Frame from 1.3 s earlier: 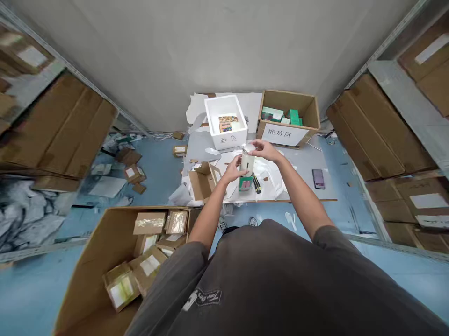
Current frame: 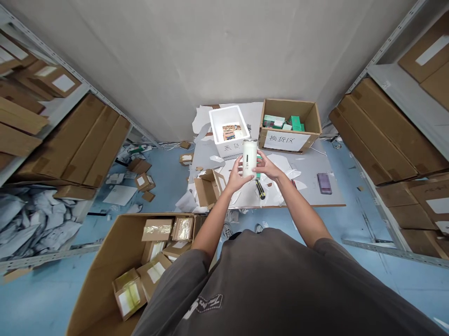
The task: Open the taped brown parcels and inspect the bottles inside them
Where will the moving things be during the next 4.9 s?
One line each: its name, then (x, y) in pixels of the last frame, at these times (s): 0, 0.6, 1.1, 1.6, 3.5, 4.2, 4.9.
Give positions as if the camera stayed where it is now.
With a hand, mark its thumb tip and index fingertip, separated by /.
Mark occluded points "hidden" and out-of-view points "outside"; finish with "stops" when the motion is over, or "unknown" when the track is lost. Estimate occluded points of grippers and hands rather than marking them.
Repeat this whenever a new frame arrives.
white bottle with silver lid: (249, 158) (251, 157) (260, 160) (259, 159) (267, 157) (254, 162) (242, 170)
green and white product box: (257, 172) (257, 172) hidden hidden (256, 167) (246, 178) (237, 179)
left hand: (254, 177)/(243, 155) (256, 179)/(242, 152) (269, 182)/(249, 154) (269, 179)/(249, 152) (258, 167)/(260, 155) (241, 178)/(245, 179) (241, 186)/(239, 186)
right hand: (252, 170)/(251, 150) (251, 174)/(254, 150) (257, 175)/(261, 152) (259, 173)/(263, 149) (267, 156)/(271, 149) (255, 162)/(258, 153) (244, 174)/(244, 162)

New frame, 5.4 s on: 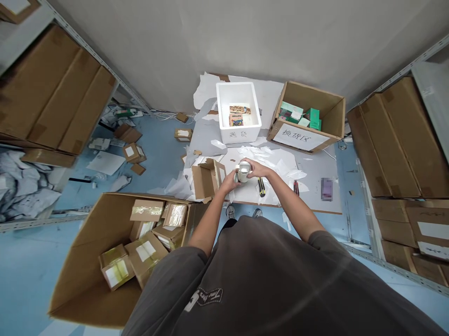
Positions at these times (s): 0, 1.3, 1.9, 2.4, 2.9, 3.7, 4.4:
white bottle with silver lid: (244, 171) (239, 173) (240, 177) (240, 179) (240, 179) hidden hidden
left hand: (243, 184)/(240, 168) (242, 177)/(237, 166) (242, 181)/(238, 172) (242, 181)/(236, 176) (234, 178)/(232, 171) (237, 186)/(240, 177) (239, 189)/(232, 173)
right hand: (249, 177)/(241, 165) (241, 180)/(234, 168) (239, 189)/(240, 171) (239, 184)/(239, 175) (237, 186)/(239, 173) (242, 184)/(240, 180) (245, 189)/(244, 173)

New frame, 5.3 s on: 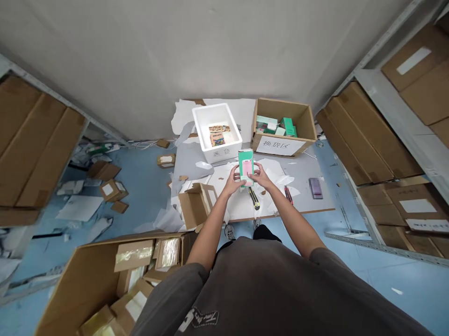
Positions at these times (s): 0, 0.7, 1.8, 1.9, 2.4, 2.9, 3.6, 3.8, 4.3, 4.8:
green and white product box: (246, 167) hidden (299, 128) stops
small open brown carton: (198, 204) (198, 204) (202, 207) (205, 206) (221, 194) (340, 194) (322, 243) stops
left hand: (246, 182)/(238, 165) (299, 112)/(290, 106) (207, 229)/(207, 218) (211, 231)/(211, 223) (219, 220)/(223, 218) (331, 218)/(335, 219) (366, 227)/(376, 218) (334, 214)/(340, 201) (207, 261)/(194, 247) outside

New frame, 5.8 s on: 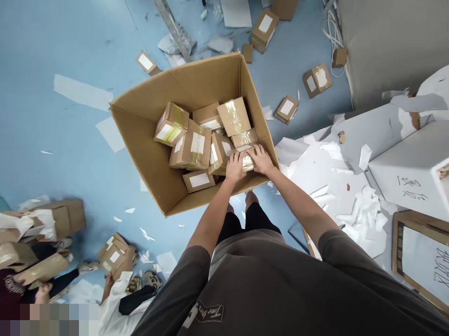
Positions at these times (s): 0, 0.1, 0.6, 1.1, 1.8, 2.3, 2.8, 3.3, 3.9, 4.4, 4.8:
small brown parcel with shiny tape: (247, 161) (245, 162) (250, 174) (337, 232) (340, 220) (343, 213) (340, 223) (333, 215) (349, 221) (363, 210) (347, 217)
left hand: (245, 172)/(244, 151) (242, 173)/(242, 152) (240, 193)/(254, 168) (312, 238)/(353, 236) (327, 215)/(346, 212) (330, 218)/(347, 212) (348, 210)/(358, 206) (315, 220)/(328, 214) (359, 213)/(363, 201) (342, 211)/(355, 208) (358, 208)/(365, 200)
right hand: (255, 169)/(246, 149) (253, 171)/(245, 150) (256, 190)/(260, 161) (324, 244)/(356, 233) (324, 232)/(349, 221) (329, 227)/(344, 218) (353, 225)/(369, 222) (314, 230)/(326, 221) (368, 229)/(371, 221) (345, 229)/(356, 220) (362, 229)/(370, 220)

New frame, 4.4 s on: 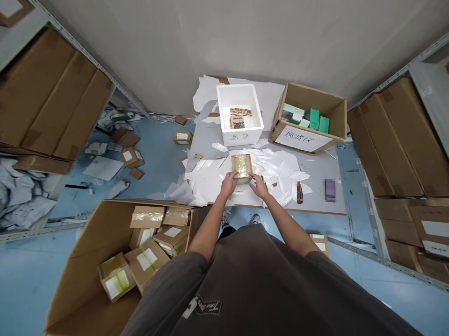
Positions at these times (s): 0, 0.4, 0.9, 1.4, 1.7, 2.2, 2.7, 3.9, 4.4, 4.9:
small brown parcel with shiny tape: (241, 168) (241, 180) (241, 179) (241, 179) (242, 178) (245, 179) (244, 181) (248, 178) (247, 179) (242, 182)
yellow and black utility knife: (264, 184) (264, 184) (264, 184) (264, 184) (264, 184) (264, 182) (245, 172) (265, 200) (275, 201) (267, 194)
left hand: (235, 181)/(238, 172) (233, 173)/(232, 165) (240, 198)/(238, 183) (240, 198)/(238, 184) (237, 189)/(237, 171) (241, 191)/(233, 167) (246, 189)/(237, 169) (248, 189)/(239, 171) (246, 196)/(253, 189) (248, 196)/(252, 186)
right hand: (250, 184)/(248, 173) (252, 175)/(250, 166) (248, 196)/(246, 182) (246, 197)/(245, 182) (260, 187)/(262, 177) (263, 185)/(266, 182) (244, 174)/(245, 171) (262, 202)/(260, 197) (271, 199)/(271, 199) (263, 192)/(263, 194)

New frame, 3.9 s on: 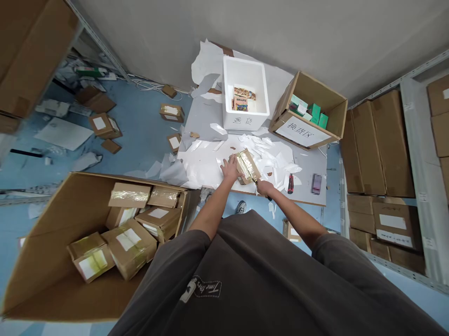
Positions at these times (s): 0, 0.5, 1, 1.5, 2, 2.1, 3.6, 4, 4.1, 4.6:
small brown parcel with shiny tape: (246, 166) (245, 167) (240, 169) (238, 169) (238, 170) (238, 169) (238, 173) (239, 171) (239, 170) (236, 168)
yellow and black utility knife: (261, 189) (270, 191) (263, 183) (259, 179) (267, 188) (268, 187) (275, 173) (265, 177) (261, 179) (258, 167)
left hand: (245, 177)/(238, 158) (242, 183)/(250, 177) (245, 184)/(249, 174) (244, 185)/(249, 174) (248, 179)/(251, 169) (247, 176)/(250, 167) (247, 172)/(246, 166) (248, 170)/(246, 165) (244, 170)/(242, 163) (229, 172)/(232, 166)
right hand: (258, 190)/(256, 185) (267, 188)/(267, 189) (260, 181)/(259, 183) (257, 180)/(258, 184) (260, 183)/(263, 187) (262, 181)/(264, 186) (272, 172)/(274, 172) unknown

